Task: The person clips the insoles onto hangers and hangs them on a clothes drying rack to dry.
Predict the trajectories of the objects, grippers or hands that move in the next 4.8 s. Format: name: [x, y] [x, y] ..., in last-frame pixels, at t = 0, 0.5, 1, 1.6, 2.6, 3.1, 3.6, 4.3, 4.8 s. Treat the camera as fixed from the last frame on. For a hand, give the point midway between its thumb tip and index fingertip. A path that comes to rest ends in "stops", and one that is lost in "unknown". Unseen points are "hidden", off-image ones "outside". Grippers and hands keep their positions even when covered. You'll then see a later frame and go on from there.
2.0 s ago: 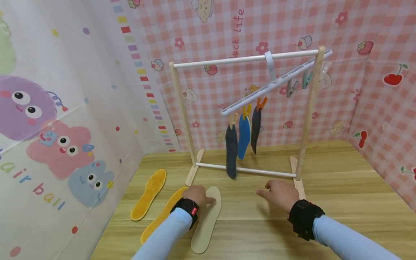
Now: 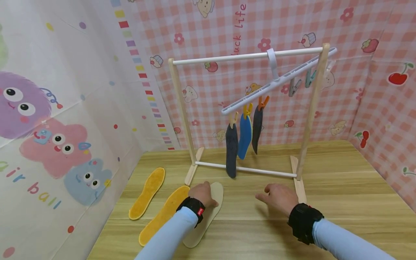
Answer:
beige and blue insole: [206, 217] [208, 215] [212, 211] [217, 205] [222, 199] [223, 200] [225, 194] [231, 177] [240, 162]
left hand: [212, 195] [214, 194] [217, 192] [221, 186] [227, 181] [228, 183] [228, 180] [231, 166] [236, 159]
right hand: [258, 192] [257, 194] [257, 197] [259, 196] [259, 199] [260, 200] [262, 198] [261, 188] [262, 181]

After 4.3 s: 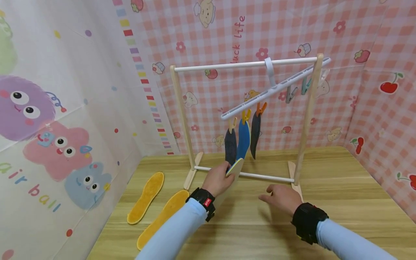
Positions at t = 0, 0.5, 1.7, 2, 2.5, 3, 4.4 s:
beige and blue insole: [230, 181] [239, 166] [247, 148] [251, 142] [255, 133] [259, 128] [253, 129]
pale blue clip hanger: [274, 90] [274, 90] [274, 90] [274, 90] [274, 90] [274, 90] [242, 94]
left hand: [230, 170] [235, 163] [244, 147] [248, 143] [251, 135] [255, 130] [249, 131]
right hand: [260, 192] [261, 185] [273, 139] [276, 129] [277, 118] [281, 96] [255, 105]

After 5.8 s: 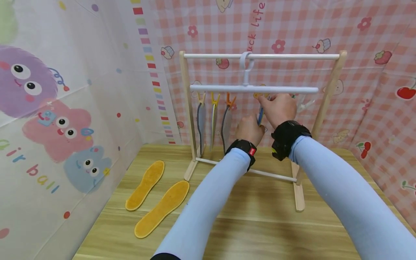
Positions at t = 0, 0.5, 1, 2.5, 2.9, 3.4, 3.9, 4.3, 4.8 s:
beige and blue insole: [260, 119] [263, 123] [263, 129] [267, 126] stops
left hand: [256, 125] [259, 128] [254, 140] [230, 154] [229, 162] [221, 167] [205, 169] [192, 175] [178, 183]
right hand: [261, 104] [261, 108] [260, 118] [263, 146] [263, 154] [263, 167] [263, 176] [265, 178] [265, 180]

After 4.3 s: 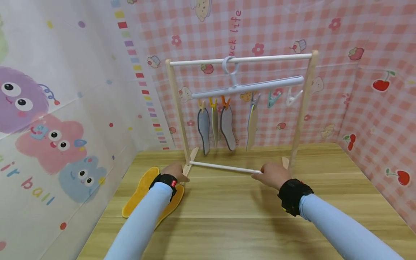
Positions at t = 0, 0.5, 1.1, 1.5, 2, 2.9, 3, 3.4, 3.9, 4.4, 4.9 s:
yellow insole: [170, 207] [170, 207] [163, 209] [164, 208] [164, 208] [164, 208] [164, 208] [168, 205] [173, 202] [177, 196] [184, 192]
left hand: [185, 178] [172, 187] [168, 193] [169, 191] [169, 192] [173, 188] [174, 187] [177, 186] [182, 181] [186, 175] [191, 172]
right hand: [254, 176] [255, 178] [254, 179] [253, 179] [253, 179] [255, 183] stops

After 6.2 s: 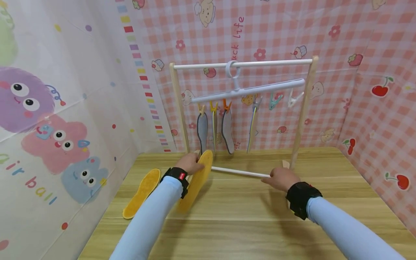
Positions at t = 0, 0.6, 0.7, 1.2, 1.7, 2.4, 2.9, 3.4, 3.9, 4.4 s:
yellow insole: [196, 181] [204, 173] [205, 172] [214, 162] [227, 151] [243, 144] [254, 137] [259, 130] [260, 127] [262, 126]
left hand: [200, 164] [207, 157] [208, 156] [215, 149] [227, 139] [243, 133] [251, 134] [253, 132] stops
right hand: [263, 180] [265, 174] [265, 173] [265, 155] [264, 127] [267, 113] [267, 103] [268, 103] [265, 106] [263, 110]

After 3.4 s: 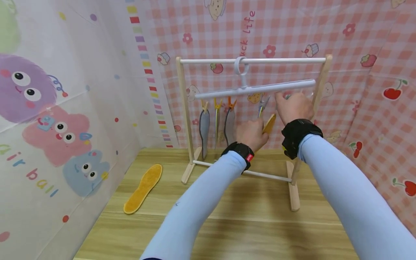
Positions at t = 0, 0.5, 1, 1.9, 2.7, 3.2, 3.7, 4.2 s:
yellow insole: [144, 188] [144, 188] [144, 188] [144, 188] [144, 188] [144, 188] [144, 188] [156, 184]
left hand: [260, 131] [260, 132] [262, 130] [254, 144] [217, 161] [188, 162] [158, 169] [145, 177]
right hand: [277, 102] [274, 105] [272, 110] [264, 124] [265, 138] [267, 146] [271, 151] [274, 155]

